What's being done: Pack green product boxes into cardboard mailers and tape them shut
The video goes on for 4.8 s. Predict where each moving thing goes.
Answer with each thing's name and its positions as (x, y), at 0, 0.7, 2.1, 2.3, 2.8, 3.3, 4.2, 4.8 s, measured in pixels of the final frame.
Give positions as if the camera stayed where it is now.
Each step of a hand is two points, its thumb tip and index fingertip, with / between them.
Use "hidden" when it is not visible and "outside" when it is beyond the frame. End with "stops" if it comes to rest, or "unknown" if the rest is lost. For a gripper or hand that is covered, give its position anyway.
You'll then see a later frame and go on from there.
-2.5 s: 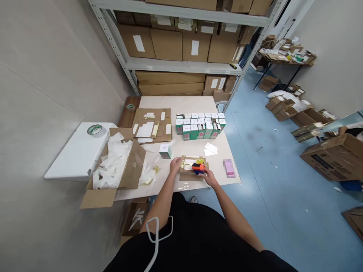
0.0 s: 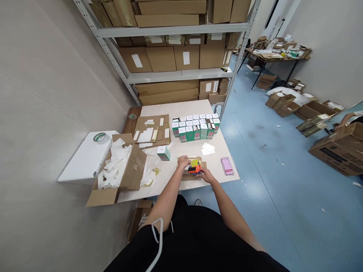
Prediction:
orange and blue tape dispenser: (195, 168) (195, 169) (193, 167) (191, 167) (186, 164) (184, 162) stops
left hand: (192, 161)/(189, 156) (189, 160)/(188, 157) (182, 157)/(179, 153) (175, 158)/(173, 156) (171, 162)/(169, 162) (176, 163)/(174, 164) (181, 165)/(179, 164) (182, 172)/(182, 158)
right hand: (195, 175)/(195, 172) (196, 178)/(196, 174) (193, 174)/(192, 169) (192, 174)/(192, 170) (188, 166)/(188, 163) (185, 162)/(186, 161) stops

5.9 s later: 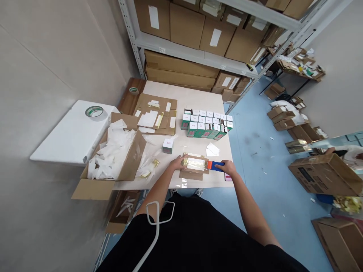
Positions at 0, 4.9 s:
small brown cardboard mailer: (195, 165) (198, 155)
orange and blue tape dispenser: (216, 165) (221, 172)
left hand: (186, 169)/(186, 156) (186, 155)/(183, 149)

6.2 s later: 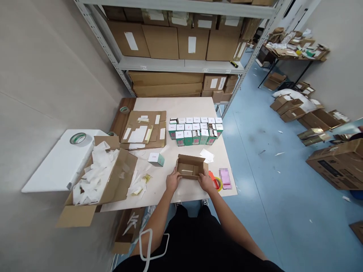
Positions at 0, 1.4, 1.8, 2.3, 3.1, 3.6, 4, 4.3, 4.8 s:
small brown cardboard mailer: (191, 167) (141, 209) (128, 217) (125, 217) (129, 213) (150, 195) (174, 184) (184, 178) (177, 171)
bunch of white paper strips: hidden hidden hidden (89, 193) (88, 194) (123, 184) (174, 190) (184, 181) (175, 175)
left hand: (181, 176)/(181, 177) (147, 226)/(147, 224) (129, 237)/(129, 235) (126, 239)/(125, 236) (128, 235)/(128, 231) (147, 218)/(147, 216) (169, 202)/(168, 199) (176, 192)/(177, 189) unknown
right hand: (200, 178)/(198, 173) (138, 192)/(129, 187) (96, 206)/(85, 199) (96, 196)/(82, 195) (94, 189)/(90, 190) (130, 184)/(125, 180) (178, 180)/(174, 171) (191, 171)/(188, 163) (176, 166)/(177, 160)

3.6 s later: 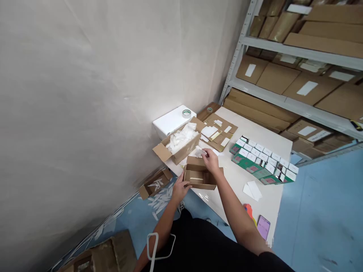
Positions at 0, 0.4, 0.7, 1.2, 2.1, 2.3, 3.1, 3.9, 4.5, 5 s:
small brown cardboard mailer: (201, 174) (223, 182) (233, 185) (228, 175) (226, 175) (226, 175) (226, 175) (227, 178) (227, 182) (199, 166)
green and white product box: (214, 156) (214, 156) (214, 156) (214, 156) (206, 151) (205, 151) (226, 174) (221, 179) (222, 184) (198, 171)
bunch of white paper strips: (200, 152) (220, 185) (231, 187) (225, 176) (222, 173) (222, 173) hidden hidden hidden hidden
left hand: (190, 186)/(191, 185) (208, 191)/(209, 188) (217, 190)/(218, 188) unknown
right hand: (203, 155)/(201, 151) (231, 181)/(231, 173) (246, 185)/(246, 176) (231, 170)/(232, 167) (211, 150)/(206, 153) (210, 151)/(208, 153) unknown

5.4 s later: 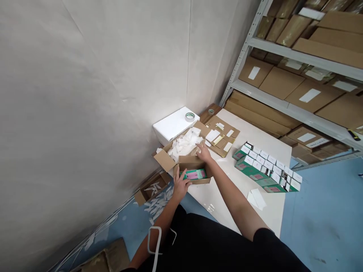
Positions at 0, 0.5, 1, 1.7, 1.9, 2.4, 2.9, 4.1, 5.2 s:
small brown cardboard mailer: (194, 172) (192, 172) (194, 170) (220, 184) (233, 191) (236, 188) (229, 183) stops
green and white product box: (195, 175) (194, 176) (195, 175) (218, 187) (225, 193) (229, 190) (225, 186) (225, 185) (226, 183)
bunch of white packing paper: hidden (194, 139) (194, 134) (239, 173) (237, 188) (238, 186) (229, 182) (229, 183) hidden
left hand: (191, 182)/(190, 183) (188, 182)/(188, 185) (190, 182)/(190, 184) (218, 197)/(217, 196) (226, 202)/(225, 201) (228, 196)/(227, 196) (219, 187)/(222, 185) (215, 190)/(220, 183) (221, 184)/(228, 176)
right hand: (197, 153)/(195, 145) (194, 145)/(191, 144) (198, 143)/(192, 136) (240, 182)/(236, 177) (240, 198)/(242, 187) (246, 198)/(246, 190) (239, 191)/(239, 186) (235, 199)/(238, 194) (236, 195)/(243, 194)

